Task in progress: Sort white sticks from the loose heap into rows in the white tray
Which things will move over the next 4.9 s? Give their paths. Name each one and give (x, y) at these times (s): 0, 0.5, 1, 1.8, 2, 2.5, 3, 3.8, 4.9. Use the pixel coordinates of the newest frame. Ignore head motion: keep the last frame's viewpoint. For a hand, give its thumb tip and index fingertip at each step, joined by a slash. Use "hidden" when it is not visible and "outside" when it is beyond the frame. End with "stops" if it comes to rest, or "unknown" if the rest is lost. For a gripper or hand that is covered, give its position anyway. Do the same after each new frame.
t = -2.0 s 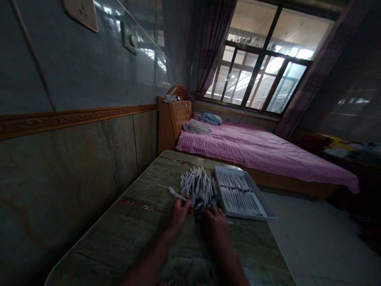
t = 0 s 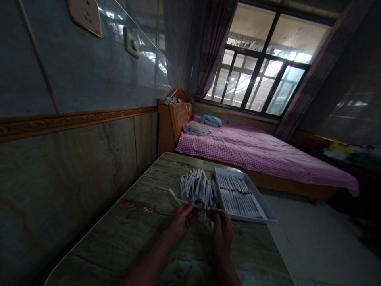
left hand: (196, 202)/(194, 205) (187, 197)/(187, 197) (184, 197)/(185, 196) (195, 200)/(192, 201) (198, 204)/(195, 203) (200, 208)/(197, 206) (201, 208)/(196, 207) (203, 209)/(198, 209) (205, 212)/(200, 211)
right hand: (217, 214)/(213, 212) (203, 223)/(197, 219) (202, 223)/(195, 214) (204, 217)/(199, 215) (210, 214)/(207, 212) (208, 212)/(206, 210) (207, 213)/(204, 214) (210, 213)/(204, 218) (209, 212)/(205, 223)

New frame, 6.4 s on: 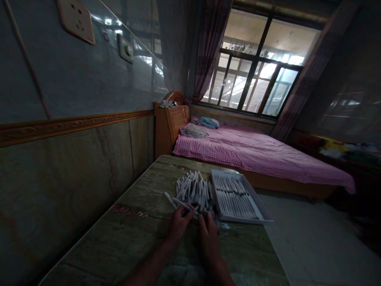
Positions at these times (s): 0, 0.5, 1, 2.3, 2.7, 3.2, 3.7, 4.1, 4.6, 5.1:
white stick (pen barrel): (186, 206) (191, 206) (218, 208) (213, 201) (210, 201) (207, 203) (205, 203) (204, 207) stops
left hand: (195, 210)/(193, 210) (196, 211)/(195, 211) (211, 274)/(221, 241) (191, 222)/(197, 218) (192, 221)/(196, 218) (197, 223)/(200, 217) (196, 217)/(198, 216) (189, 205)/(187, 205) stops
right hand: (200, 216)/(197, 219) (203, 216)/(199, 216) (227, 214)/(222, 214) (221, 211)/(219, 209) (219, 211)/(218, 210) (218, 211)/(217, 210) (218, 211)/(216, 210) (219, 213)/(217, 212) stops

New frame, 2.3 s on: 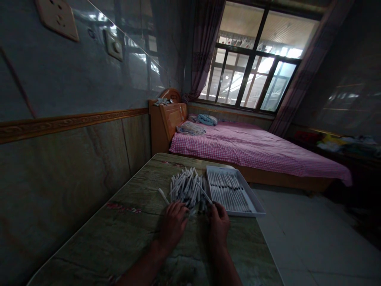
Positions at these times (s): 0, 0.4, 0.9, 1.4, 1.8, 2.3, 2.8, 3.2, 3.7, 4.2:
white stick (pen barrel): (206, 196) (202, 196) (199, 198) (198, 198) (197, 201) (195, 201) (195, 201) (193, 203) (189, 203) (186, 203)
left hand: (184, 217)/(189, 213) (185, 215)/(189, 212) (190, 217)/(193, 212) (189, 212)/(191, 211) (182, 200)/(180, 200) (181, 200)/(181, 199) (181, 199)/(181, 198) (179, 197)/(179, 199) (178, 196)/(177, 199) (177, 194)/(176, 197)
right hand: (213, 205)/(212, 204) (211, 205)/(211, 204) (210, 205)/(210, 204) (210, 205)/(209, 204) (211, 207)/(210, 206) (211, 207)/(210, 207) (211, 207)/(210, 207) (209, 209)/(207, 210) (202, 209)/(201, 207) (196, 212)/(194, 209)

